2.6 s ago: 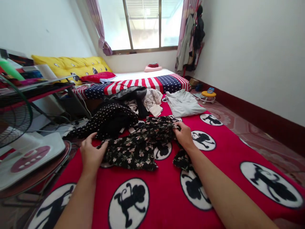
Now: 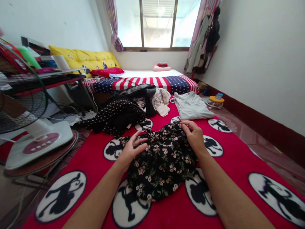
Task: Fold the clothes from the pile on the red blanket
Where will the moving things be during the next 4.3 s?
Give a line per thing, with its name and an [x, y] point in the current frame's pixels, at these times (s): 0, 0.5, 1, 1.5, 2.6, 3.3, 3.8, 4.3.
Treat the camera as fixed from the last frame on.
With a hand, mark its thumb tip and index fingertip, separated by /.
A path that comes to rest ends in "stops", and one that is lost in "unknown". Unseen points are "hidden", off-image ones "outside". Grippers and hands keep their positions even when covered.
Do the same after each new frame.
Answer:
black floral garment: [161, 159] [161, 160] [161, 165] [167, 145] [163, 161] [168, 154] [164, 168] [137, 179]
left hand: [147, 142]/[141, 131] [148, 147]/[148, 145] [155, 161]/[156, 150] [138, 140]/[135, 138] [150, 145]/[151, 148] [160, 137]/[171, 128] [168, 152]/[172, 154] [95, 166]/[103, 159]
right hand: [183, 123]/[180, 123] [187, 128]/[188, 127] [165, 152]/[161, 145] [216, 122]/[218, 116] [160, 141]/[160, 136] [156, 183]/[153, 183] [162, 191]/[155, 190] [172, 152]/[168, 148]

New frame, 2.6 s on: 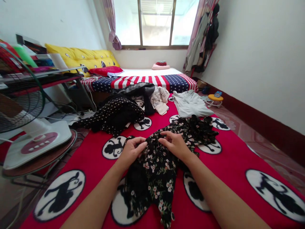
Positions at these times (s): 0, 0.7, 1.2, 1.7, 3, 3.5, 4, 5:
black floral garment: [162, 159] [167, 152] [163, 166] [136, 177] [146, 143] [157, 153] [152, 154] [150, 140]
left hand: [149, 143]/[150, 146] [159, 136]/[170, 126] [167, 150]/[171, 152] [94, 165]/[102, 158] [110, 153]/[121, 149] [99, 170]/[107, 168] [124, 146]/[124, 142] [117, 168]/[124, 165]
right hand: [159, 139]/[159, 135] [155, 180]/[152, 181] [160, 188]/[154, 188] [171, 150]/[166, 146] [161, 159]/[154, 164] [231, 138]/[223, 140] [177, 138]/[178, 130] [197, 152]/[195, 152]

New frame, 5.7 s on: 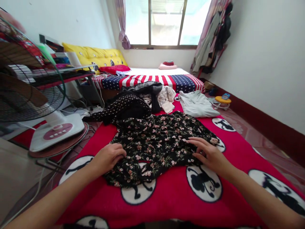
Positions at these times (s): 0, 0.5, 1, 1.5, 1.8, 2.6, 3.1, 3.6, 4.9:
black floral garment: [155, 141] [157, 149] [156, 150] [158, 154] [157, 152] [155, 146] [155, 147] [154, 149] [165, 138]
left hand: [122, 154]/[126, 158] [120, 175]/[122, 178] [132, 132]/[130, 125] [151, 126]/[150, 122] [148, 110]/[148, 110] [169, 132]/[170, 124] [170, 135]/[171, 126] [169, 134]/[170, 126] [127, 178]/[133, 179]
right hand: [195, 152]/[187, 143] [186, 159]/[188, 162] [196, 143]/[196, 145] [183, 120]/[187, 115] [189, 111]/[189, 110] [173, 120]/[175, 114] [195, 123]/[192, 122] [196, 143]/[201, 145] [150, 185]/[137, 172]

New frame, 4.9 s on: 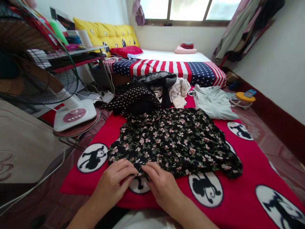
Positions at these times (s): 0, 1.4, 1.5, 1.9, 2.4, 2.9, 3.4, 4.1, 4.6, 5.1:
black floral garment: [173, 140] [167, 137] [166, 137] [168, 138] [166, 143] [169, 143] [168, 144] [166, 142] [168, 143] [170, 137]
left hand: [133, 173]/[138, 174] [111, 158]/[111, 145] [109, 156]/[109, 145] [121, 141]/[123, 135] [110, 157]/[109, 153] [141, 146]/[145, 142] [130, 128]/[133, 127] [118, 125]/[120, 124] [140, 184]/[143, 174] [106, 153]/[114, 149]
right hand: [153, 180]/[142, 168] [213, 137]/[216, 129] [200, 149]/[199, 146] [198, 155]/[199, 144] [215, 166]/[216, 162] [196, 162]/[196, 160] [195, 161]/[195, 160] [193, 161]/[191, 156] [156, 168]/[156, 172] [165, 157]/[166, 162]

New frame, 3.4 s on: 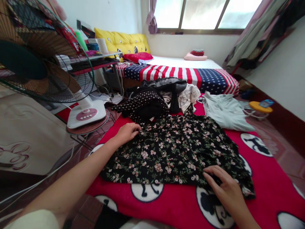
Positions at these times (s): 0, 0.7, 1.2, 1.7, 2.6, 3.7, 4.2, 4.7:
black floral garment: [175, 151] [173, 149] [175, 149] [178, 144] [172, 154] [161, 146] [161, 149] [158, 148]
left hand: [138, 131]/[140, 130] [127, 127]/[128, 127] [144, 191]/[148, 181] [113, 154]/[121, 151] [116, 153]/[120, 153] [166, 166]/[174, 162] [167, 193]/[177, 170] [172, 195]/[177, 177]
right hand: [205, 173]/[204, 172] [202, 173]/[200, 167] [162, 176]/[162, 180] [173, 165]/[173, 170] [161, 187]/[159, 186] [253, 180]/[255, 175] [256, 182]/[263, 187] [194, 148]/[195, 141]

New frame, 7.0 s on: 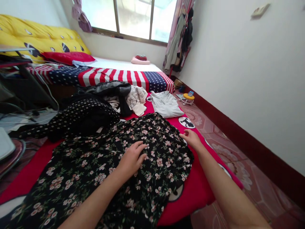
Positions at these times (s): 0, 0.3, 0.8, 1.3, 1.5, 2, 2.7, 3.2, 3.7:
left hand: [146, 154]/[148, 149] [147, 157]/[151, 147] [147, 157]/[152, 147] [150, 158]/[153, 147] [134, 142]/[138, 139] [121, 132]/[119, 126] [118, 137]/[121, 132] [117, 154]/[117, 141] [110, 167]/[110, 151]
right hand: [179, 134]/[182, 132] [176, 124]/[178, 128] [158, 116]/[161, 113] [145, 125]/[142, 124] [139, 127]/[137, 121] [133, 116]/[131, 116] [150, 135]/[151, 124] [159, 138]/[159, 128] [170, 152]/[169, 139]

